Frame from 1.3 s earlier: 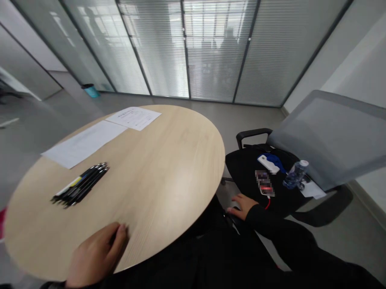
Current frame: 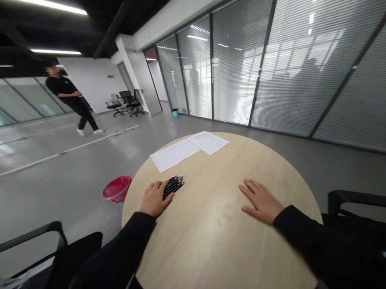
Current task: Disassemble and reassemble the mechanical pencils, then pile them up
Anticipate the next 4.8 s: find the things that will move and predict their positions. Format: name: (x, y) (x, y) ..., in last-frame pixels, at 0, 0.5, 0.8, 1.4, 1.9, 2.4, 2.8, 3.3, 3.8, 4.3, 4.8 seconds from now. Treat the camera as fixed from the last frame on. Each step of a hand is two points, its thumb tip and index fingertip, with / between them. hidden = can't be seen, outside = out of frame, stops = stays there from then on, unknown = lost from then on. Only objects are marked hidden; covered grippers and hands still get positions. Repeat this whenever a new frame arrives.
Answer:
white pen barrel with black grip: (166, 176) (166, 176) (166, 176) (166, 176) (166, 176) (166, 176) (166, 176) (166, 176) (166, 176) (173, 170) (187, 173)
left hand: (172, 192)/(170, 181) (190, 196)/(190, 180) (209, 216)/(207, 190) unknown
right hand: (244, 206)/(241, 187) (222, 220)/(217, 191) (220, 218)/(217, 189) unknown

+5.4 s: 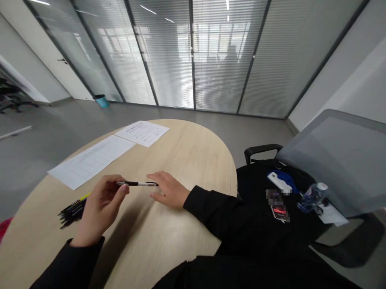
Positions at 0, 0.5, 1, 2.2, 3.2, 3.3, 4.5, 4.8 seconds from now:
white pen barrel with black grip: (138, 184) (144, 185) (148, 178) (148, 182) stops
left hand: (129, 187)/(125, 183) (127, 198)/(123, 197) (127, 190)/(126, 190) (125, 196)/(125, 195) (125, 197)/(125, 197) stops
right hand: (151, 194)/(146, 178) (159, 180)/(154, 177) (162, 174)/(160, 170) (165, 177)/(166, 176) stops

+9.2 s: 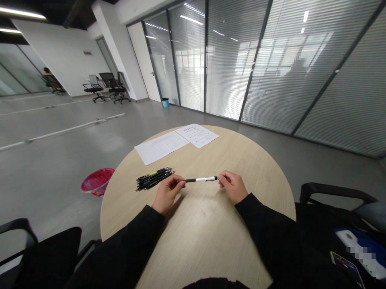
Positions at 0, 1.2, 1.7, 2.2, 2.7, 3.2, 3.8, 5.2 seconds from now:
left hand: (186, 182)/(184, 183) (187, 183)/(186, 184) (188, 186)/(187, 190) (187, 185)/(182, 196) (188, 185)/(185, 193) (186, 184)/(185, 190) (186, 183)/(179, 195) (184, 181)/(186, 188)
right hand: (219, 176)/(219, 182) (214, 181)/(216, 186) (215, 181)/(220, 190) (214, 182)/(217, 188) stops

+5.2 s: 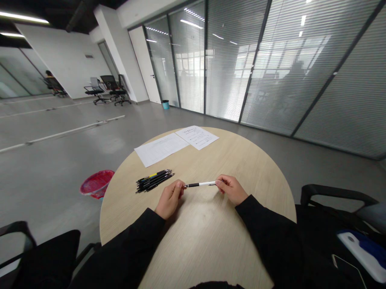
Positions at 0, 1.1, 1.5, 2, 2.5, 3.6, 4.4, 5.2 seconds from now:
thin pen refill: hidden hidden (188, 182) (187, 183) (186, 182) (189, 193) (191, 192) (199, 186)
left hand: (184, 184)/(186, 191) (185, 184)/(183, 194) (184, 184)/(183, 185) (183, 182)/(180, 183) (180, 181)/(176, 182) (181, 183)/(177, 184) (184, 182)/(179, 183) (186, 184)/(184, 184)
right hand: (215, 181)/(218, 188) (213, 190)/(211, 193) (216, 186)/(214, 188) (218, 186)/(216, 187) (219, 185)/(216, 186) (214, 181)/(214, 183) (198, 199)/(202, 197) (204, 194)/(206, 198)

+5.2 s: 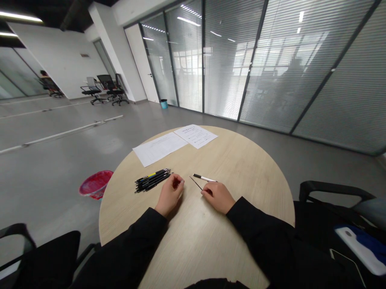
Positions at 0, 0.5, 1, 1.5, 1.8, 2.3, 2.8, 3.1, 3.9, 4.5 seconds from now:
white pen barrel with black grip: (205, 178) (205, 178) (205, 178) (205, 178) (205, 178) (205, 178) (205, 178) (205, 178) (207, 173) (213, 166)
left hand: (185, 183)/(182, 183) (188, 186)/(188, 184) (189, 186)/(189, 182) (185, 185)/(185, 184) (194, 195)/(195, 196) (193, 196)/(194, 195) (177, 184)/(176, 188) (182, 187)/(176, 194) (191, 182)/(192, 181) (197, 179)/(195, 183)
right hand: (202, 192)/(205, 196) (204, 192)/(207, 195) (203, 194)/(205, 197) (208, 186)/(209, 189) (205, 188)/(207, 190) (205, 189)/(207, 189) (225, 171)/(229, 179) (221, 177)/(220, 179) (216, 178)/(216, 179) (219, 172)/(219, 174)

